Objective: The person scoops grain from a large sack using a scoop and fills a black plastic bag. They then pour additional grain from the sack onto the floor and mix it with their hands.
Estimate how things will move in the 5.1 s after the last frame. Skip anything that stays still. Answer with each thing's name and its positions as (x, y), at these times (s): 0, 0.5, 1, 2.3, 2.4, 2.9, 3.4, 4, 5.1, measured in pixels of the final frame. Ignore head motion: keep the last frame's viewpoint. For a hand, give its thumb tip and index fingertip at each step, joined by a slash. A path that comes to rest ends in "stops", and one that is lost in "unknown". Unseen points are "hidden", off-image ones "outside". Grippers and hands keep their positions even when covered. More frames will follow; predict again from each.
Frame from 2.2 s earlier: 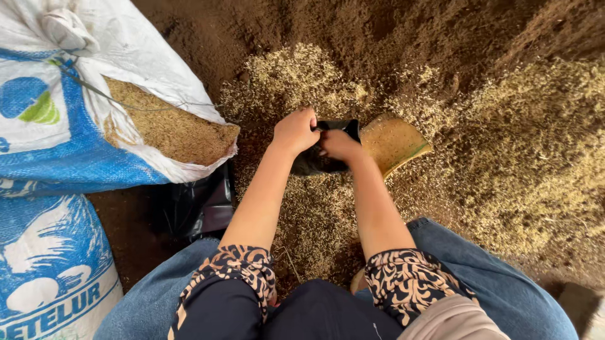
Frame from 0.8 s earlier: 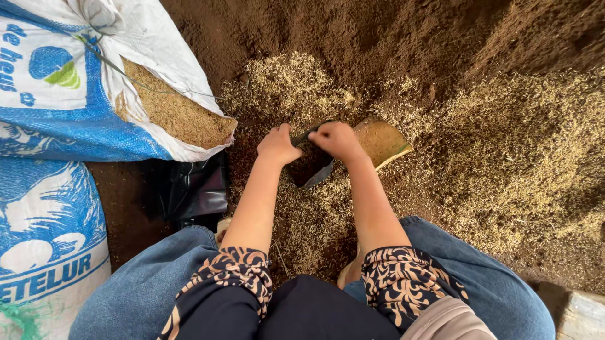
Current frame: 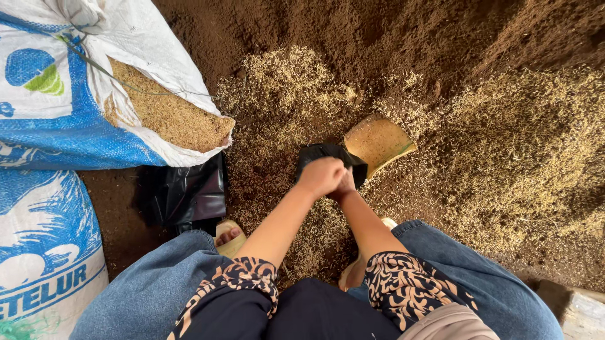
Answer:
black plastic planting bag: (329, 162) (331, 162) (333, 156) (298, 145) (300, 149) (317, 119) stops
yellowish plastic scoop: (378, 144) (378, 144) (378, 144) (378, 144) (378, 144) (378, 144) (380, 147) (344, 165) (346, 165)
left hand: (341, 171)/(335, 175) (316, 137)/(312, 141) (331, 156)/(318, 135) (270, 142)/(264, 145) (271, 142)/(265, 146) (286, 120)/(282, 125) (262, 145)/(242, 134) (299, 164)/(288, 155) (358, 175)/(355, 158)
right hand: (323, 180)/(323, 167) (325, 171)/(323, 158) (319, 156)/(312, 153) (329, 136)/(329, 143) (331, 132)/(334, 138) (347, 110)/(350, 106) (399, 154)/(410, 138) (355, 176)/(370, 154) (361, 169)/(362, 169)

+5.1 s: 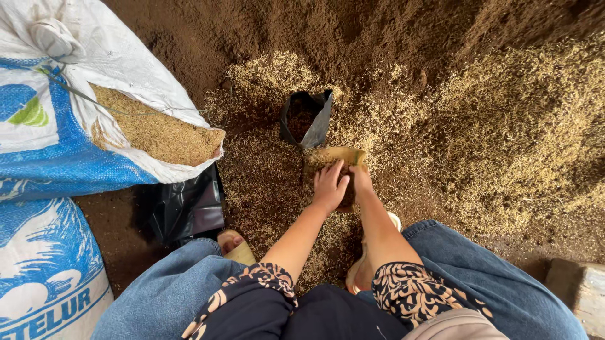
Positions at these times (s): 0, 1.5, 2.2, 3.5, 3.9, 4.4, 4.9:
black plastic planting bag: (305, 118) (301, 120) (293, 124) (313, 122) (298, 131) (296, 117) (296, 117)
yellowish plastic scoop: (336, 166) (329, 108) (325, 105) (369, 131) (369, 131) (350, 138) (376, 162)
left hand: (347, 176)/(342, 158) (289, 117)/(288, 111) (282, 116)/(281, 104) (289, 104)/(291, 121) (278, 117)/(262, 115) (248, 117)/(249, 129) (256, 181)/(231, 175)
right hand: (351, 168)/(353, 168) (344, 75)/(352, 105) (330, 75)/(358, 89) (331, 125)/(332, 131) (323, 121)/(341, 120) (362, 115)/(390, 112) (399, 161)/(399, 146)

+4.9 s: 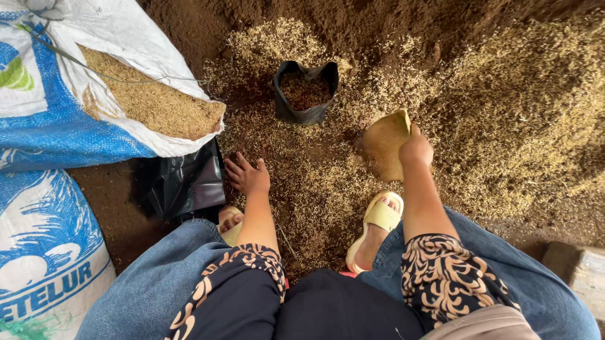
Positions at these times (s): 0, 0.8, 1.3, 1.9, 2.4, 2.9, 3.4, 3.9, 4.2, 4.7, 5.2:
black plastic planting bag: (305, 92) (305, 92) (308, 86) (296, 97) (307, 90) (307, 89) (305, 83) (303, 97) (302, 97) (405, 114) (535, 189)
yellowish plastic scoop: (388, 144) (337, 166) (383, 110) (325, 53) (382, 47) (389, 120) stops
left hand: (261, 158)/(236, 151) (332, 161)/(313, 151) (303, 105)/(299, 94) (304, 114)/(306, 112) (301, 106)/(297, 110) (295, 100)/(294, 112) (285, 98)/(279, 112) (274, 97)/(266, 106) (271, 98)/(270, 107) (380, 98)/(372, 115) (514, 169)/(496, 174)
right hand: (412, 143)/(413, 127) (346, 166)/(358, 156) (397, 114)/(402, 108) (354, 62)/(359, 17) (388, 63)/(417, 42) (326, 91)/(345, 100) (329, 87)/(344, 64) (334, 95)/(354, 104) (336, 103)/(338, 109) (445, 124)/(443, 127) (570, 209)/(572, 212)

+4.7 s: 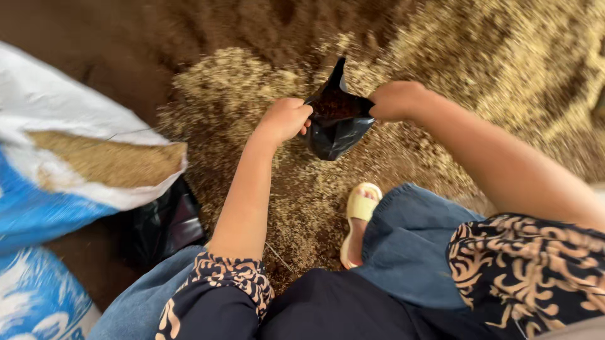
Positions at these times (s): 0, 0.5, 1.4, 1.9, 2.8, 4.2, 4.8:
black plastic planting bag: (337, 115) (486, 142) (502, 159) (496, 166) (484, 180) hidden hidden
yellowish plastic scoop: (335, 121) (335, 121) (335, 121) (343, 126) (269, 108) (158, 120) (161, 132)
open blue and white grain sack: (71, 161) (71, 161) (71, 161) (71, 161) (54, 187) (18, 189) (17, 186)
left hand: (308, 109)/(307, 126) (460, 130)/(448, 139) (437, 139)/(431, 139) (314, 146)/(311, 148) (185, 168)/(193, 166) (81, 121)/(60, 88) (84, 109)/(60, 89)
right hand: (377, 112)/(380, 114) (522, 150)/(527, 152) (519, 139)/(536, 133) (369, 114)/(370, 107) (268, 102)/(295, 81) (163, 123)/(120, 111) (160, 135)/(124, 130)

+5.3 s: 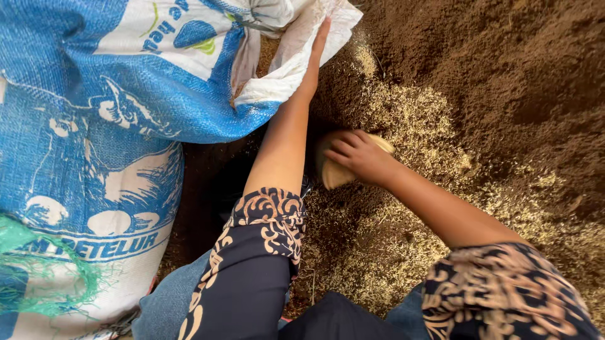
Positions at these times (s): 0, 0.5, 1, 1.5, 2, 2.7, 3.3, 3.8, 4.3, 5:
yellowish plastic scoop: (345, 159) (381, 31) (357, 87) (399, 103) (398, 120) (397, 143) (381, 144) (369, 144) (379, 152) (394, 162)
open blue and white grain sack: hidden hidden hidden (227, 70) (226, 70) (228, 72) (213, 81) (214, 79) (210, 80) (233, 76)
right hand: (356, 169)/(327, 151) (394, 48)/outside (378, 101)/(361, 62) (419, 106)/(417, 83) (426, 3)/(437, 4) (411, 149)/(409, 120) unknown

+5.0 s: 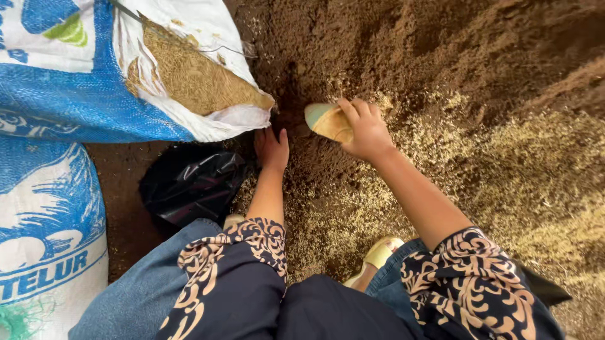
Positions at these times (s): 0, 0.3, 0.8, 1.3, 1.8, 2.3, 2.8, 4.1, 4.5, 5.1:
yellowish plastic scoop: (331, 121) (355, 110) (301, 137) (277, 172) (323, 160) (355, 118) (490, 40) hidden (545, 69) (507, 98)
stack of flat black plastic bags: (192, 184) (192, 184) (179, 195) (179, 193) (189, 184) stops
left hand: (285, 128)/(269, 115) (312, 156)/(301, 141) (241, 167)/(235, 148) (217, 172)/(208, 154) (275, 158)/(261, 140) (314, 125)/(296, 114) (357, 138)/(340, 117) (363, 132)/(350, 112) (364, 128)/(352, 110) (370, 129)/(355, 109)
right hand: (348, 141)/(342, 97) (359, 139)/(367, 93) (326, 151)/(310, 111) (286, 174)/(256, 160) (334, 167)/(309, 138) (379, 131)/(370, 94) (482, 64)/(530, 21) unknown

